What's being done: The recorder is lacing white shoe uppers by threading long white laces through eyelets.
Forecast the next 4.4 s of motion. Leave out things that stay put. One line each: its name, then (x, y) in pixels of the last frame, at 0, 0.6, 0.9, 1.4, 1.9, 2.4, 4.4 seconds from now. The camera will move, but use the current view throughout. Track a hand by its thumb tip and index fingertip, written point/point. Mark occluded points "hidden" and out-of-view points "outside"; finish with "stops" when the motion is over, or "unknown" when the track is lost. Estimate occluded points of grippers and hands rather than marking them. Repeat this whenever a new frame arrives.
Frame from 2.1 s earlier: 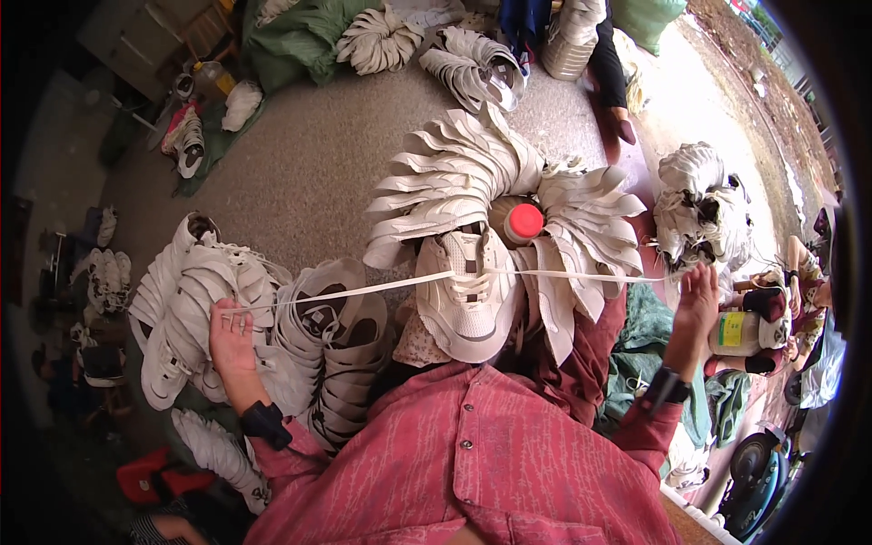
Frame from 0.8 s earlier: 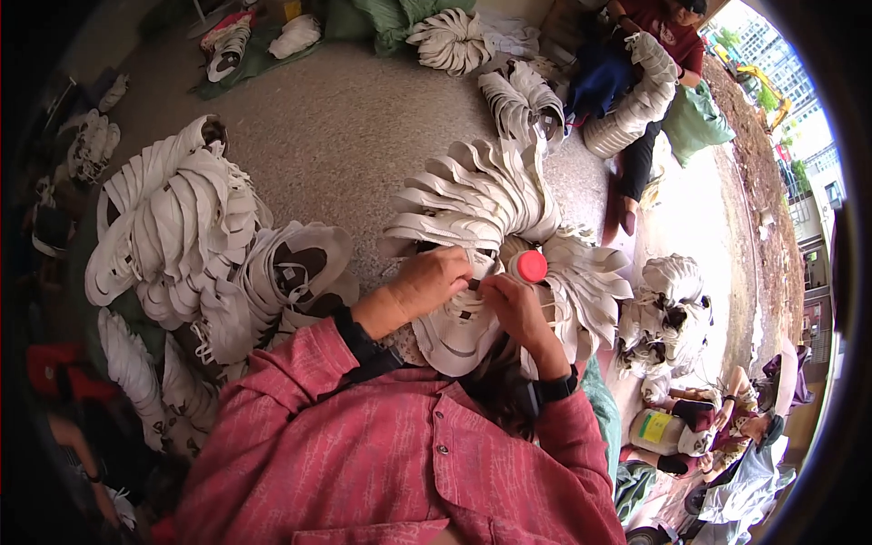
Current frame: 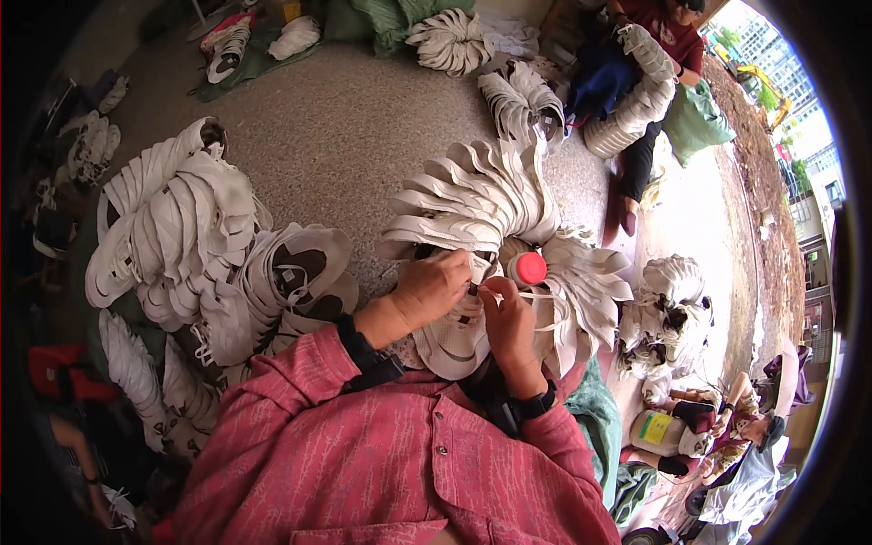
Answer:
long white shoelace: (470, 296) (473, 297) (464, 291) (465, 297) (469, 294) (468, 301) (453, 292)
left hand: (464, 288)/(465, 280) (466, 284)/(465, 282) (315, 200)/(317, 198) (351, 262)/(350, 252) (460, 292)/(459, 289) (460, 279)/(460, 270) (410, 297)/(403, 292)
right hand: (483, 291)/(489, 286) (486, 296)/(491, 284) (522, 292)/(525, 278) (500, 302)/(501, 296) (484, 305)/(483, 303) (487, 298)/(488, 293) (485, 269)/(480, 271)

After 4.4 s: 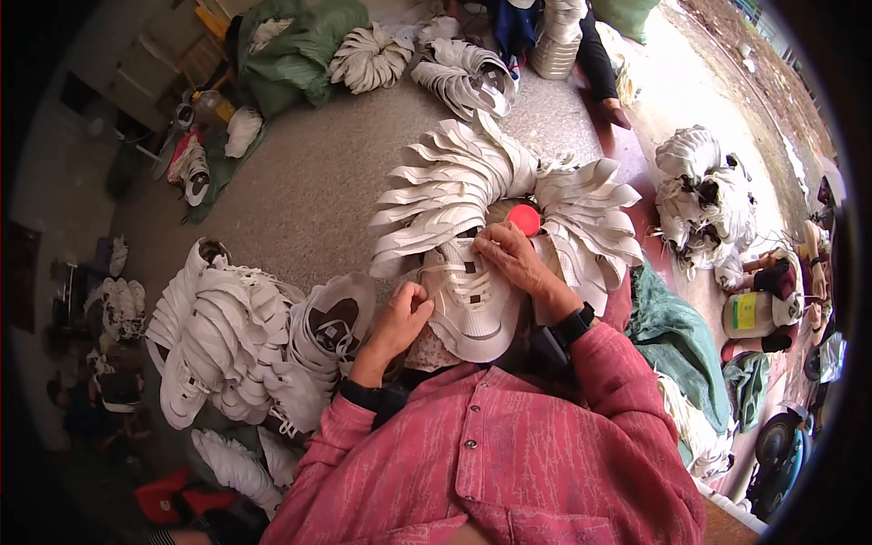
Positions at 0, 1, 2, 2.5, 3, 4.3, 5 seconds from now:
left hand: (428, 303)/(421, 301) (240, 311)/(261, 338) (455, 270)/(452, 264) (457, 269)/(451, 267) (456, 266)/(450, 266) (463, 275)/(460, 269) (466, 265)/(470, 244)
right hand: (479, 245)/(478, 249) (480, 244)/(479, 249) (462, 248)/(473, 243) (466, 241)/(474, 244) (465, 242)/(473, 243) (466, 245)/(472, 242) (484, 269)/(484, 258)

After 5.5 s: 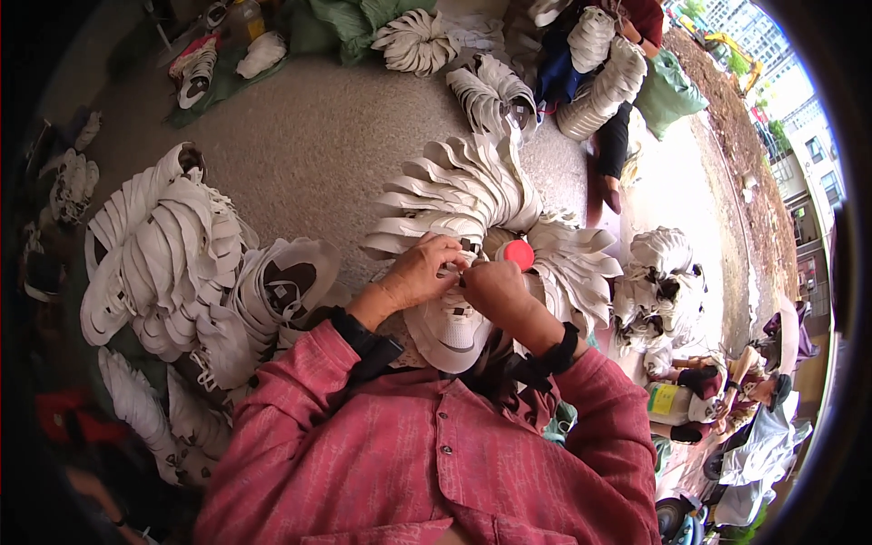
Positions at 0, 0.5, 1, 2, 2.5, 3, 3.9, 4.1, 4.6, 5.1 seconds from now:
left hand: (455, 278)/(462, 265) (448, 283)/(461, 269) (447, 281)/(460, 268) (448, 281)/(446, 276) (448, 286)/(444, 280) (451, 268)/(451, 263) (461, 280)/(463, 265) (464, 273)/(464, 263) (469, 281)/(469, 275) (467, 284)/(469, 277)
right hand: (473, 286)/(473, 285) (500, 274)/(497, 277) (557, 264)/(547, 264) (533, 295)/(539, 272) (483, 289)/(485, 283) (506, 283)/(499, 297) (670, 323)/(672, 308) (601, 280)/(597, 269) (492, 288)/(490, 286) (487, 276)/(489, 261)

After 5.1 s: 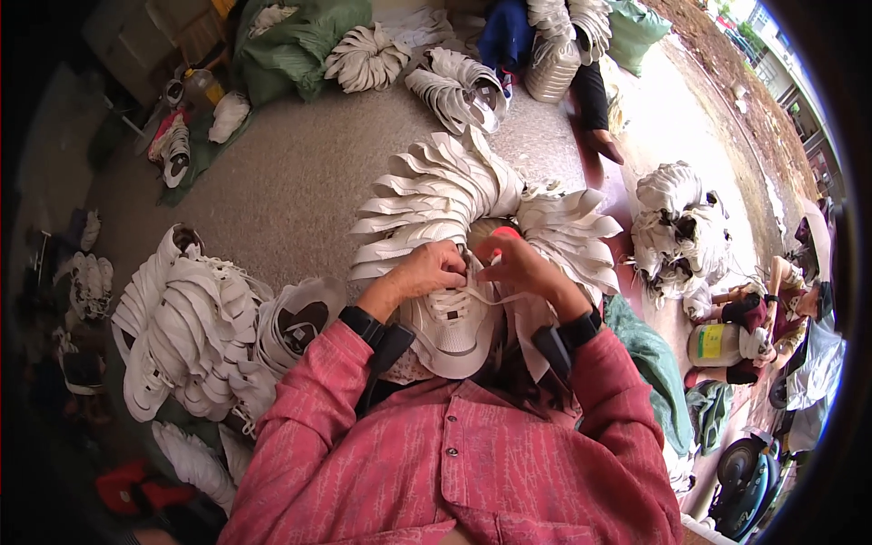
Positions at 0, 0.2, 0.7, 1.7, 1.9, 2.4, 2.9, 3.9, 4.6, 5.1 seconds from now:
long white shoelace: (463, 292) (464, 292) (454, 289) (457, 290) (455, 290) (458, 290) (452, 282) (447, 287) stops
left hand: (460, 286)/(461, 278) (459, 286)/(459, 279) (416, 225)/(412, 224) (450, 275)/(446, 264) (455, 275)/(448, 264) (456, 277)/(441, 271) (428, 237)/(439, 232) (433, 228)/(432, 229) (410, 271)/(418, 266) (271, 309)/(283, 310)
right hand: (478, 273)/(476, 257) (478, 286)/(465, 259) (470, 281)/(464, 266) (492, 270)/(490, 283) (497, 276)/(491, 286) (491, 282)/(486, 282) (485, 283)/(476, 283) (457, 269)/(461, 262) (471, 243)/(468, 252) (529, 228)/(518, 231)

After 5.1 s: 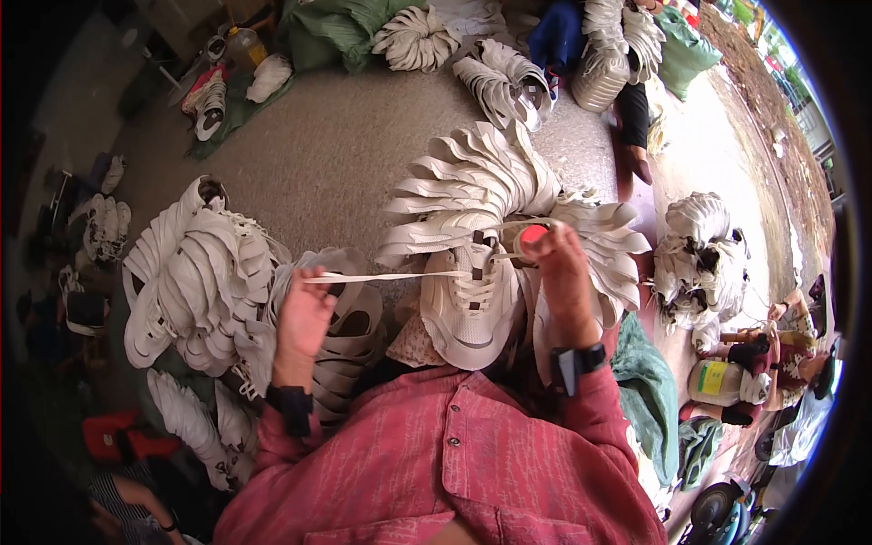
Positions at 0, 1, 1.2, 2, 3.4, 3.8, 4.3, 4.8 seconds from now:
white shoe upper with brown tongue stripe: (470, 304) (463, 310) (466, 312) (461, 320) (461, 315) (473, 313) stops
long white shoelace: (473, 277) (460, 279) (460, 283) (498, 262) (459, 264) (522, 263) (528, 265) (444, 272)
left hand: (291, 272)/(303, 274) (423, 268)/(428, 268) (442, 269)/(439, 274) (441, 269)/(431, 275) (429, 281)/(439, 266) (442, 278)/(443, 265) stops
right hand: (563, 231)/(552, 232) (468, 274)/(467, 281) (465, 274)/(468, 281) (454, 275)/(452, 276) (456, 274)/(457, 274) (456, 264)/(452, 257) (457, 274)/(453, 272) (446, 268)/(446, 263)

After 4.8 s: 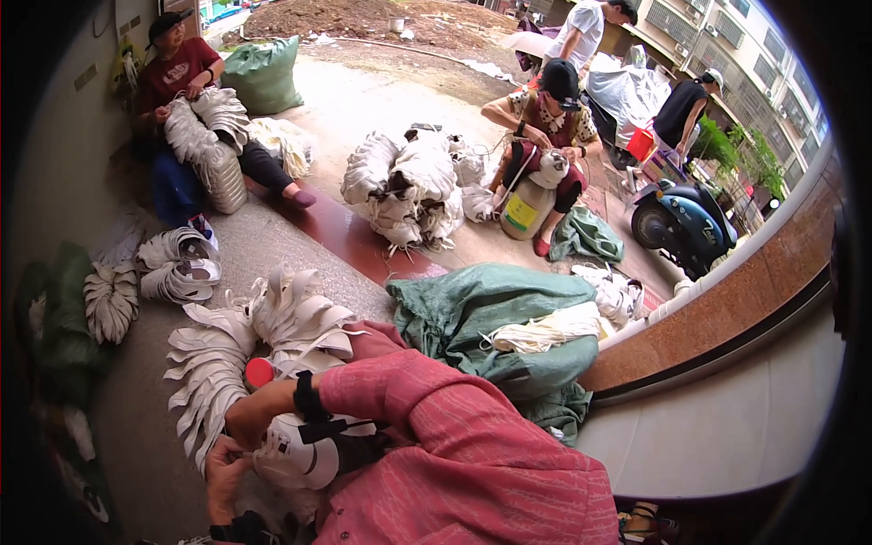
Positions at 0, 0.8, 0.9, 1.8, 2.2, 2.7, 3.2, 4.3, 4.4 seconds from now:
long white shoelace: (256, 451) (254, 455) (255, 454) (257, 428) (263, 419) (259, 417) (269, 431) (261, 431) (261, 431)
left hand: (255, 461)/(243, 451) (248, 459)/(242, 452) (248, 460)/(241, 452) (245, 444)/(245, 437) (277, 451)/(252, 442) (264, 451)/(261, 447) (222, 438)/(222, 425) (252, 448)/(251, 448) (250, 447)/(252, 447)
right hand: (256, 447)/(254, 443) (253, 447)/(246, 444) (253, 448)/(246, 445) (245, 353)/(250, 353) (234, 357)/(232, 366) (239, 234)/(241, 236) (247, 407)/(245, 403) (271, 390)/(262, 382) (277, 398)/(265, 391)

